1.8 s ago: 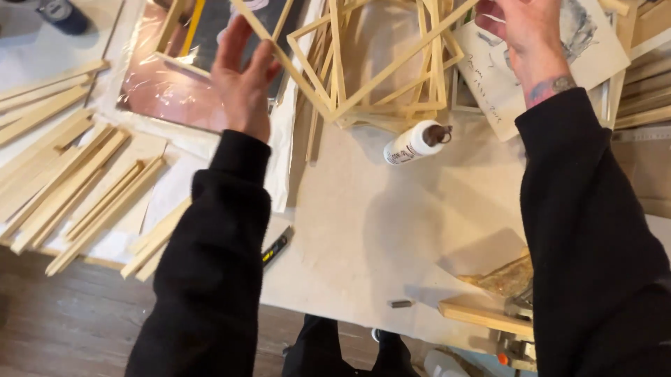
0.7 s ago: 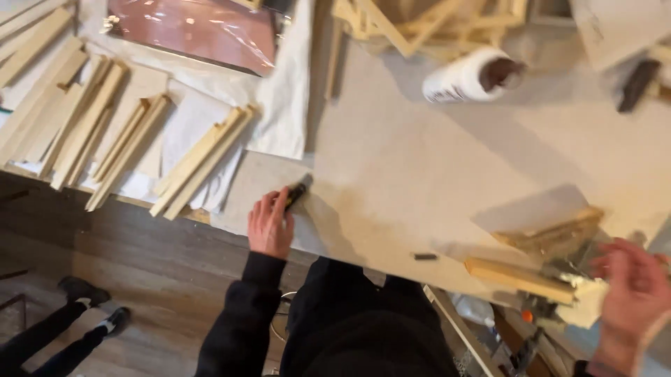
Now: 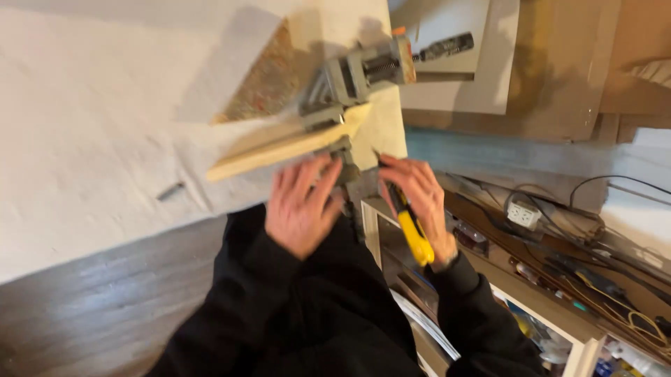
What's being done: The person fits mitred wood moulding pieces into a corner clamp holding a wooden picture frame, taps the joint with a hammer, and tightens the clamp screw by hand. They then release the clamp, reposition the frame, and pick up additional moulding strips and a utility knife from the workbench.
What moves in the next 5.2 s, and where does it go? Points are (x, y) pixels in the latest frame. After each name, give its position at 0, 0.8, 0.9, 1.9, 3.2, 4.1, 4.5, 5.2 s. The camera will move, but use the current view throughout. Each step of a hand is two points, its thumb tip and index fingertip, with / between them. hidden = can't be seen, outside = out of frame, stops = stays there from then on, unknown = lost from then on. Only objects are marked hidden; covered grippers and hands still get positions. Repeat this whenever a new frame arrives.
yellow and black utility knife: (407, 221) (411, 168) (400, 185) (394, 175) (414, 177) (464, 176) (416, 221) (134, 165)
left hand: (342, 199)/(337, 164) (342, 155)/(347, 128) (343, 154)/(347, 127) (342, 154)/(347, 129) (340, 155)/(346, 128) (354, 167)/(348, 128) (340, 227)/(342, 226) (65, 297)/(79, 304)
right hand: (381, 190)/(376, 173) (389, 153)/(383, 137) (390, 158)/(381, 141) (385, 150)/(376, 131) (394, 159)/(384, 142) (423, 176)/(419, 164) (381, 229)/(377, 213) (139, 176)/(118, 151)

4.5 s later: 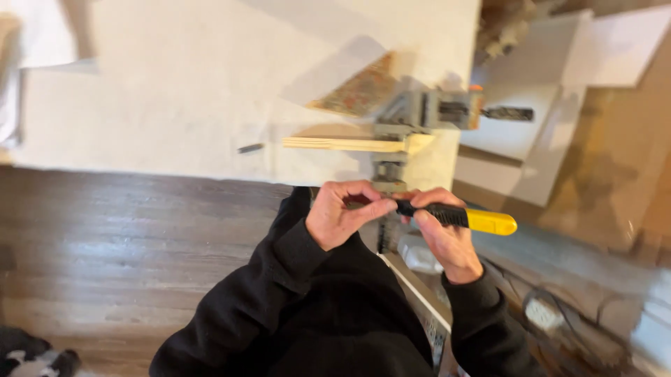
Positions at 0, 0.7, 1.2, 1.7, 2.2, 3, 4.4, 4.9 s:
yellow and black utility knife: (456, 217) (235, 119) (147, 114) (78, 107) stops
bunch of wood moulding strips: hidden outside outside outside (51, 108) (164, 118) (1, 54) (1, 54)
long wood moulding strip: hidden hidden hidden hidden hidden (187, 110) (258, 100) (225, 113)
short wood moulding strip: hidden hidden hidden hidden hidden hidden (160, 110) (154, 86)
left hand: (388, 209)/(388, 211) (126, 222)/(132, 234) (23, 130)/outside (12, 123)/outside (104, 151)/(90, 129) (178, 128)/(172, 119) (176, 121)/(166, 100) (158, 101)/(143, 69)
right hand: (423, 220)/(420, 209) (241, 128)/(233, 107) (174, 129)/(143, 133) (112, 161)/(78, 155) (211, 197)/(209, 187) (289, 204)/(285, 198) (251, 83)/(253, 70) (224, 96)/(232, 87)

